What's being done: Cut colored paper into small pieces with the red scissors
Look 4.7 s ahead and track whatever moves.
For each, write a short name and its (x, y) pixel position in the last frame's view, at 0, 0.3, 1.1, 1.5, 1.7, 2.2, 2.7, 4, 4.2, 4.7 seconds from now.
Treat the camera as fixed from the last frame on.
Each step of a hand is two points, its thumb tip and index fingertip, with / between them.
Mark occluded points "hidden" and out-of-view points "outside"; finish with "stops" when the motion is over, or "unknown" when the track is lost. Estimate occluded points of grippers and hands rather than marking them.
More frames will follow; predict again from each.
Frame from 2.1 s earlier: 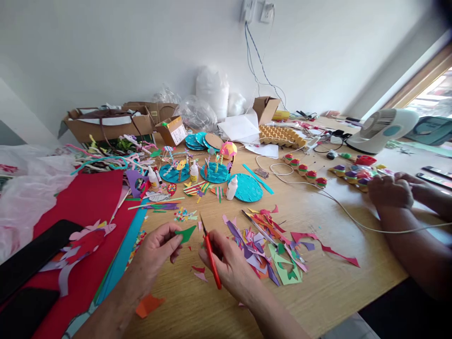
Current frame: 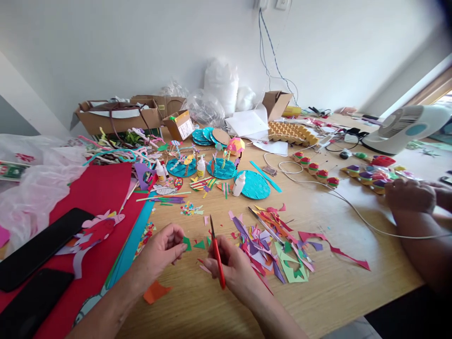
red-handled scissors: (217, 251) (210, 232) (214, 222) (214, 219) (214, 218) (212, 243) (206, 260) (212, 237) (204, 233) (209, 250)
green paper piece: (186, 243) (197, 243) (198, 227) (197, 224) (197, 224) (192, 217) (190, 222) (200, 243) (198, 242) (191, 222)
left hand: (191, 245)/(183, 242) (196, 246)/(195, 243) (201, 231)/(197, 237) (200, 230)/(199, 234) (202, 228)/(201, 233) (192, 220)/(191, 227) (193, 226)/(190, 226) (197, 246)/(199, 249) (199, 245)/(200, 248) (191, 224)/(191, 228)
right hand: (203, 263)/(210, 259) (194, 244)/(204, 236) (201, 231)/(206, 223) (203, 228)/(208, 222) (202, 226)/(207, 221) (204, 240)/(210, 247) (203, 254)/(207, 263) (204, 248)/(208, 242) (202, 241)/(204, 238) (201, 249)/(210, 254)

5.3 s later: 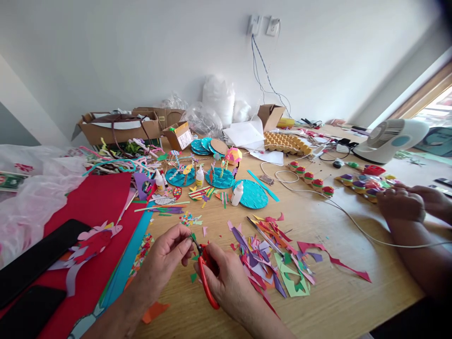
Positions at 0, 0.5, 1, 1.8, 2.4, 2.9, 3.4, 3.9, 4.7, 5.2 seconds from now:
green paper piece: (194, 237) (193, 239) (191, 240) (191, 239) (190, 239) (192, 243) (191, 244) stops
left hand: (194, 239)/(194, 246) (193, 239)/(191, 244) (189, 236)/(188, 241) (192, 241)/(189, 243) (190, 240)/(189, 241) (194, 245)/(192, 252) (191, 246)/(191, 251) (189, 244)/(188, 249) (190, 247)/(190, 254) (187, 246)/(187, 252)
right hand: (200, 263)/(207, 271) (202, 265)/(211, 275) (202, 268)/(211, 277) (202, 268)/(211, 280) (201, 269)/(212, 281) (202, 270)/(210, 282) (203, 271)/(213, 284) stops

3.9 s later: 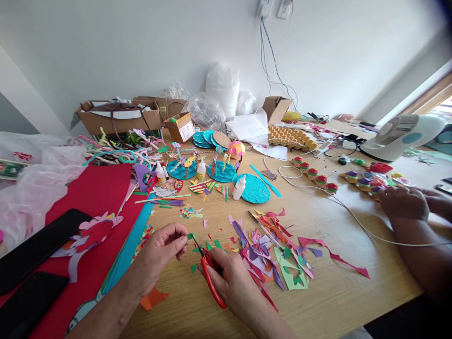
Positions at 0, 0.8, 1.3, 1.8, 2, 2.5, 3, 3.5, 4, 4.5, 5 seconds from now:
red-handled scissors: (206, 269) (206, 270) (205, 270) (205, 271) (205, 272) (205, 273) (203, 279) (235, 259) (237, 260) (235, 255) (223, 249)
green paper piece: (190, 236) (191, 238) (189, 238) (188, 238) (189, 240) (186, 242) (177, 228) (183, 213) hidden hidden hidden
green paper scrap: hidden hidden hidden hidden hidden (199, 249) (199, 249) (199, 249) (199, 249) (211, 250) (211, 251)
left hand: (189, 236)/(188, 241) (191, 240)/(191, 247) (188, 239)/(188, 245) (187, 238)/(188, 243) (189, 239)/(188, 245) (187, 243)/(184, 245) (174, 226)/(175, 232) (182, 217)/(185, 222) (196, 251)/(204, 251) (201, 252)/(211, 253) (212, 257)/(216, 249)
right hand: (204, 264)/(213, 277) (203, 263)/(212, 275) (204, 266)/(212, 276) (203, 266)/(212, 278) (203, 267)/(211, 278) (203, 269)/(209, 282) (201, 274)/(208, 287) (227, 252)/(238, 267) (228, 251)/(239, 266) (223, 255)/(235, 260) (216, 253)/(218, 252)

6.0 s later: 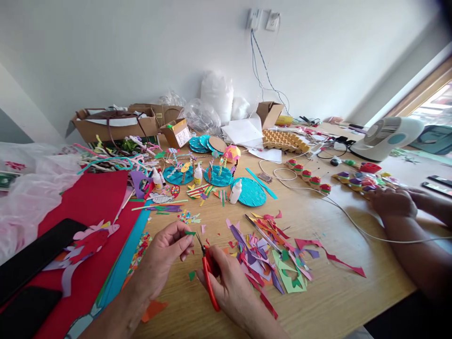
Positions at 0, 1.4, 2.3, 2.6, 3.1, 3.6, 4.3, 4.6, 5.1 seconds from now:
red-handled scissors: (207, 270) (209, 275) (208, 278) (208, 279) stops
green paper scrap: (190, 234) (195, 241) (190, 241) (191, 244) (189, 243) (190, 240) (191, 246) stops
left hand: (195, 237)/(192, 238) (194, 245)/(193, 245) (195, 245)/(195, 250) (195, 249)/(194, 254) (190, 247)/(189, 255) (189, 245)/(190, 249) (192, 251)/(190, 258) stops
right hand: (202, 271)/(210, 274) (206, 270)/(214, 281) (201, 273)/(212, 284) (202, 273)/(213, 284) (202, 274)/(214, 285) (204, 275)/(214, 285) (202, 277)/(211, 290) stops

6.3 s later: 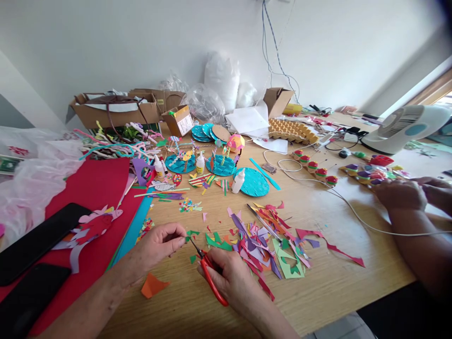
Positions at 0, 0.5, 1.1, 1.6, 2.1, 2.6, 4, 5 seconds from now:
red-handled scissors: (207, 268) (203, 278) (203, 279) (231, 255) (229, 257) (229, 247) (210, 258) (209, 259)
green paper scrap: (187, 239) (181, 220) (185, 206) hidden hidden hidden hidden hidden
small green paper scrap: (192, 233) (192, 233) (192, 233) (192, 233) (192, 233) (197, 241) (198, 224) (203, 229)
left hand: (189, 241)/(186, 246) (177, 219)/(177, 225) (179, 212)/(186, 215) (185, 248)/(194, 251) (190, 253)/(194, 256) (193, 240)/(195, 245) (193, 228)/(194, 233) (195, 231)/(197, 237)
right hand: (203, 264)/(212, 278) (203, 271)/(209, 284) (207, 274)/(211, 280) (230, 249)/(236, 257) (228, 250)/(233, 259) (216, 245)/(226, 252) (205, 256)/(214, 260) (205, 256)/(217, 264)

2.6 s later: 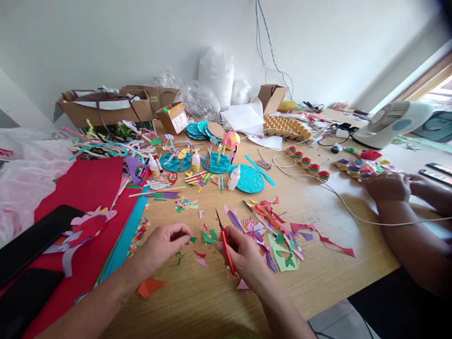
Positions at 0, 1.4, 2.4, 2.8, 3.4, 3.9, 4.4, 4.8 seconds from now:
red-handled scissors: (225, 243) (206, 255) (206, 256) (207, 258) stops
small green paper scrap: (193, 239) (190, 223) (193, 228) (192, 228) (189, 227) (190, 230) stops
left hand: (189, 238)/(191, 243) (189, 226)/(190, 231) (191, 229)/(193, 235) (189, 228)/(189, 234) (188, 226)/(188, 231) (191, 232)/(189, 239) (190, 233)/(188, 240) (188, 231)/(186, 235)
right hand: (212, 242)/(223, 248) (202, 253)/(210, 257) (202, 253)/(213, 260) (203, 255)/(214, 263) (202, 254)/(210, 263) (201, 256)/(210, 264) stops

